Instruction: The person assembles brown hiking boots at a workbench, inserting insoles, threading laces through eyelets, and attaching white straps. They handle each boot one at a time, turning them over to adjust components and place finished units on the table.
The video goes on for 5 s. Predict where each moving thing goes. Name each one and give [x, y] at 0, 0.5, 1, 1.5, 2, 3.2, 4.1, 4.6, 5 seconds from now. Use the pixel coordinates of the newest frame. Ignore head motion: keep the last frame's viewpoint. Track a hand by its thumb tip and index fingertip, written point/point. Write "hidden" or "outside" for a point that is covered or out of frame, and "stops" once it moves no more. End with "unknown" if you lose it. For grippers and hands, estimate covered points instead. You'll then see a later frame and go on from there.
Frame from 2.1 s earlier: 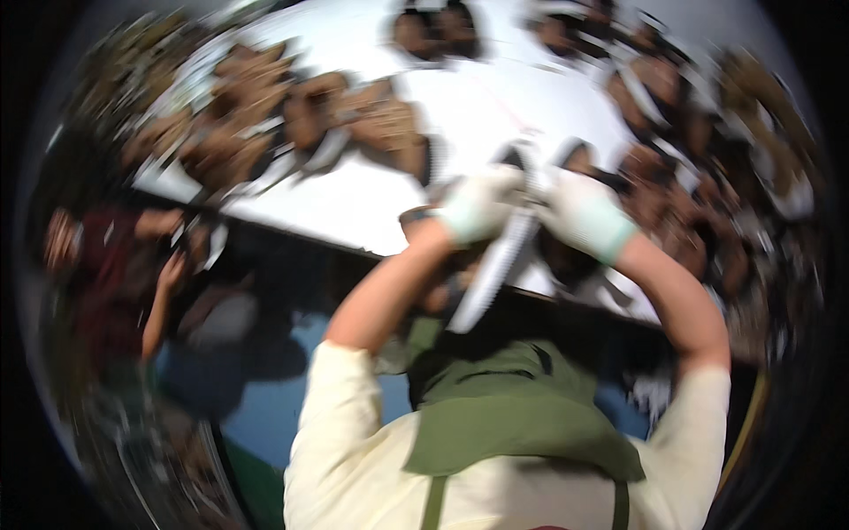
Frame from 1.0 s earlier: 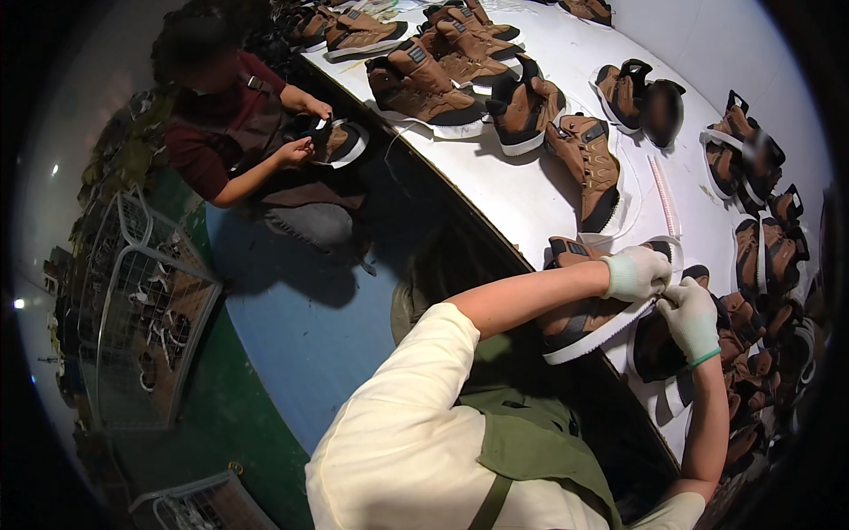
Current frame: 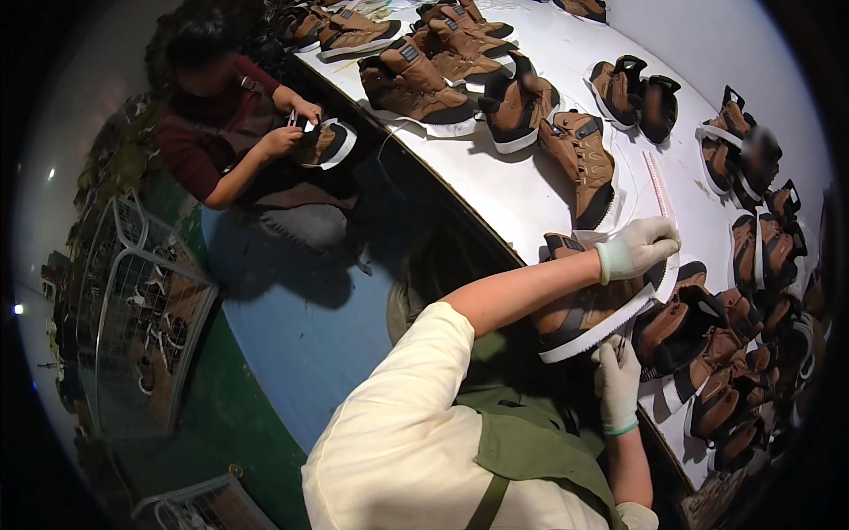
brown hiking boot: [600, 302] [598, 298] [584, 277] [605, 257] [601, 262] [615, 276] [637, 265] [613, 257] [627, 269]
small metal thread snips: [620, 344] [625, 332] [618, 322] [653, 321] [630, 319] hidden hidden [671, 374] [650, 377]
left hand: [672, 249]/[672, 249] [550, 239]/[561, 251] [490, 291]/[497, 255] [474, 238]/[531, 240] [537, 280]/[552, 267] [565, 310]/[585, 274] [578, 320]/[595, 282] [552, 285]/[555, 255] [557, 307]/[561, 273]
right hand: [607, 346]/[605, 342] [605, 323]/[603, 328] [599, 318]/[592, 311] [641, 311]/[634, 322] [615, 311]/[615, 320] [623, 307]/[606, 292] [619, 325]/[662, 311] [655, 346]/[672, 336] [598, 339]/[620, 309]

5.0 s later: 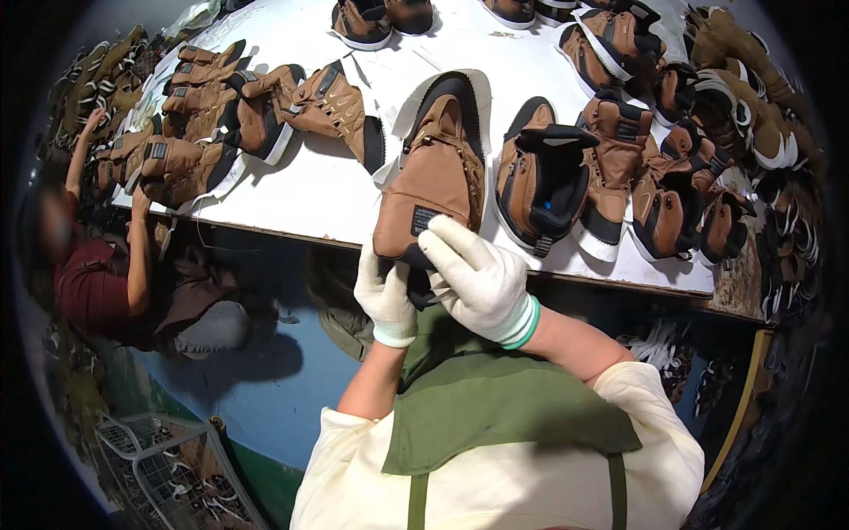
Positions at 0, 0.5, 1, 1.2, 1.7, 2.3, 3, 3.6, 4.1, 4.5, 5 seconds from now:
brown hiking boot: [431, 179] [441, 192] [433, 193] [426, 194] [421, 196] [413, 198] [420, 200] [430, 201] [432, 212] [414, 196] [397, 183]
small metal thread snips: [536, 262] [513, 279] [498, 289] [495, 296] [485, 311] [488, 311] [489, 300] [491, 296] [492, 307] [492, 315] [493, 303]
left hand: [400, 259]/[381, 228] [416, 263]/[402, 230] [404, 265]/[383, 227] [410, 261]/[387, 219] [403, 256]/[415, 233] [414, 261]/[403, 242] [390, 259]/[379, 257] [466, 280]/[420, 237] [412, 271]/[399, 243] [363, 254]/[368, 226] [314, 257]/[334, 227]
right hand: [444, 269]/[430, 232] [510, 263]/[502, 240] [502, 265]/[489, 243] [495, 267]/[483, 246] [480, 277]/[471, 260] [482, 278]/[471, 262] [483, 277]/[470, 257] [478, 283]/[470, 254] [473, 323]/[458, 304] [478, 332]/[464, 288] [493, 316]/[479, 288]

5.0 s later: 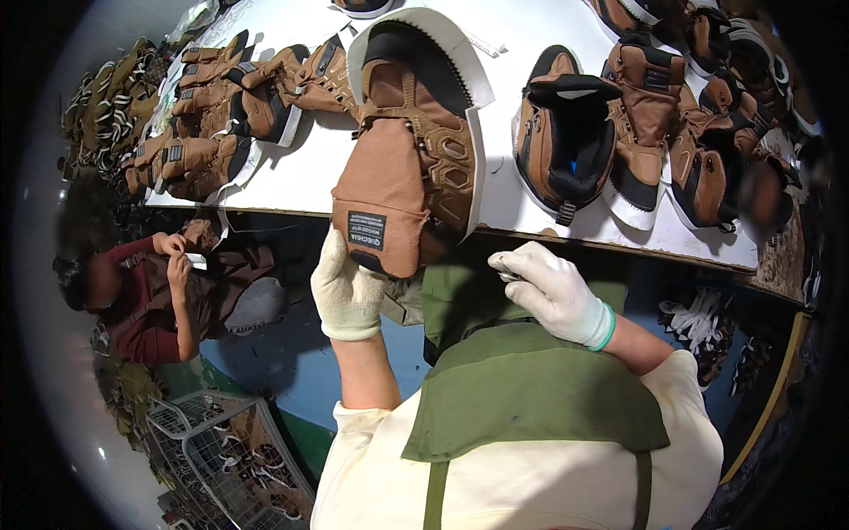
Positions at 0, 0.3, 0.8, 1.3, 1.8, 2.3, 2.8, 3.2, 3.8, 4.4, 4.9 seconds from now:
brown hiking boot: [405, 152] [408, 153] [468, 163] [473, 167] [467, 164] stops
small metal thread snips: [512, 277] [518, 281] [548, 230] [492, 222] [482, 219] [481, 217] [482, 219] [483, 219] [478, 215] [481, 215] [487, 216]
left hand: [325, 236]/[344, 204] [330, 238]/[349, 203] [465, 243]/[436, 209] [513, 255]/[470, 217] [515, 255]/[476, 215] [517, 255]/[478, 215] [515, 254]/[475, 213] [513, 253]/[470, 212] [511, 250]/[478, 208] [518, 251]/[483, 209] [512, 244]/[470, 203]
right hand: [512, 291]/[497, 261] [509, 298]/[501, 264] [545, 249]/[541, 200] [502, 242]/[491, 193] [500, 234]/[483, 192] [499, 232]/[487, 195] [503, 233]/[489, 201] [501, 231]/[488, 188] [493, 230]/[481, 190] [502, 230]/[487, 197] [504, 235]/[486, 193]

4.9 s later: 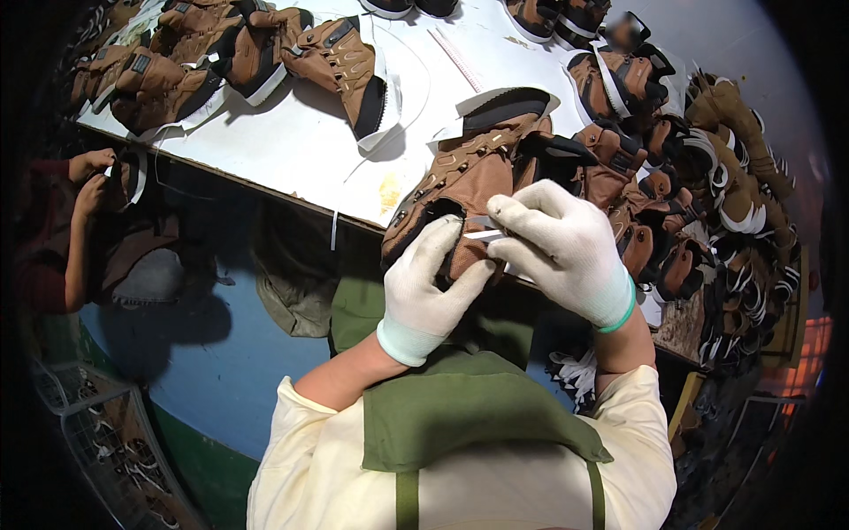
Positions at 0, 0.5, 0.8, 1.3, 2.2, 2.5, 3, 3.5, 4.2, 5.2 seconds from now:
brown hiking boot: [464, 179] [464, 179] [465, 178] [464, 179] [465, 182] [465, 182] [459, 181] [460, 191] [451, 200] [438, 195]
small metal thread snips: [487, 231] [477, 226] [476, 228] [481, 280] [492, 330] [531, 239] [481, 280] [475, 302] [518, 242] [461, 245]
left hand: [483, 264]/[456, 217] [492, 270]/[474, 226] [491, 269]/[474, 226] [483, 265]/[460, 221] [485, 266]/[460, 222] [483, 265]/[455, 221] [455, 255]/[435, 205] [433, 227]/[435, 213] [441, 268]/[403, 215] [419, 245]/[394, 226]
right hand: [497, 251]/[495, 210] [488, 242]/[490, 206] [488, 243]/[488, 210] [493, 280]/[487, 253] [508, 317]/[490, 290] [542, 256]/[516, 211] [460, 293]/[470, 228] [474, 294]/[477, 239] [521, 232]/[520, 190] [478, 232]/[455, 205]

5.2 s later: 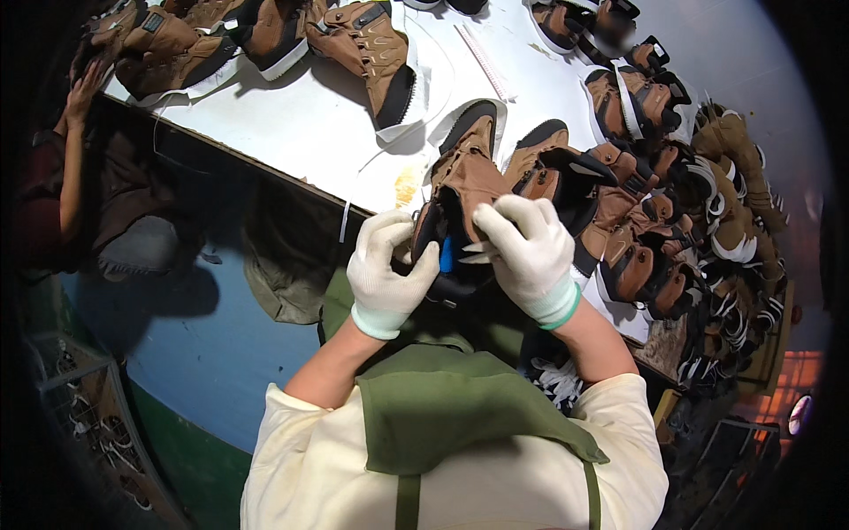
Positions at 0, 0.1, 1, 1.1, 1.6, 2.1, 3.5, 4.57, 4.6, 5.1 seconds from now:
brown hiking boot: [462, 199] [469, 202] [487, 217] [489, 217] [487, 210] [488, 224] [483, 246] [472, 248] stops
small metal thread snips: [480, 252] [492, 276] [545, 286] [545, 288] [517, 239] [539, 221] [554, 204] [523, 227] [523, 228] [538, 219]
left hand: [434, 247]/[414, 226] [442, 255]/[426, 234] [511, 300]/[513, 275] [511, 301]/[515, 276] [512, 308]/[519, 290] [473, 275]/[449, 224] [491, 239]/[490, 181] [475, 260]/[493, 203] stops
right hand: [496, 240]/[480, 211] [509, 251]/[494, 228] [534, 272]/[524, 254] [535, 275]/[526, 253] [501, 249]/[525, 241] [511, 223]/[527, 231] [526, 246]/[513, 219] [508, 238]/[512, 234] [509, 237]/[513, 233] [517, 223]/[520, 230]

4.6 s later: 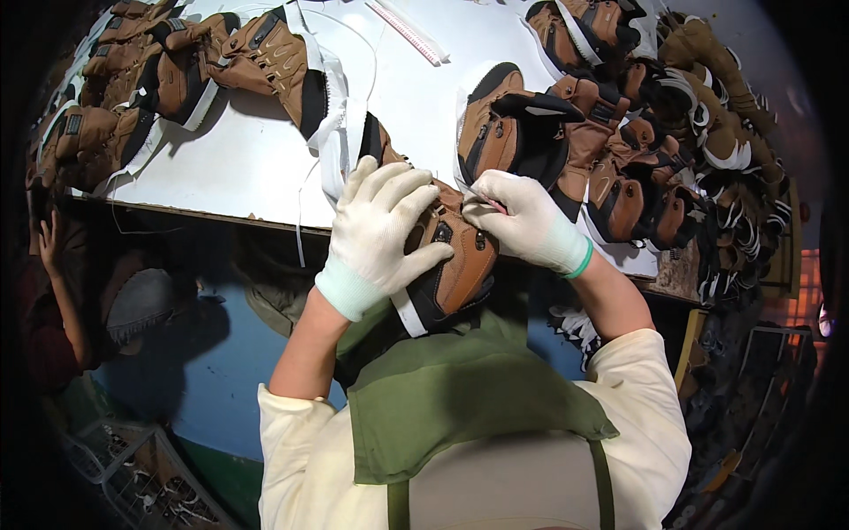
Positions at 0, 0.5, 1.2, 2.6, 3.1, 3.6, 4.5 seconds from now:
small metal thread snips: [483, 200] [497, 186] [478, 190] [495, 201] [505, 236] [506, 253] [504, 233]
left hand: [439, 249]/[437, 186] [440, 247]/[438, 185] [440, 255]/[435, 199] [439, 259]/[431, 204] [442, 257]/[431, 198] [440, 254]/[428, 197] [444, 264]/[456, 222]
right hand: [469, 215]/[474, 208] [473, 199]/[481, 203] [448, 201]/[454, 221] [469, 211]/[470, 221] [478, 252]/[479, 223] [473, 263]/[477, 222] [474, 252]/[460, 222]

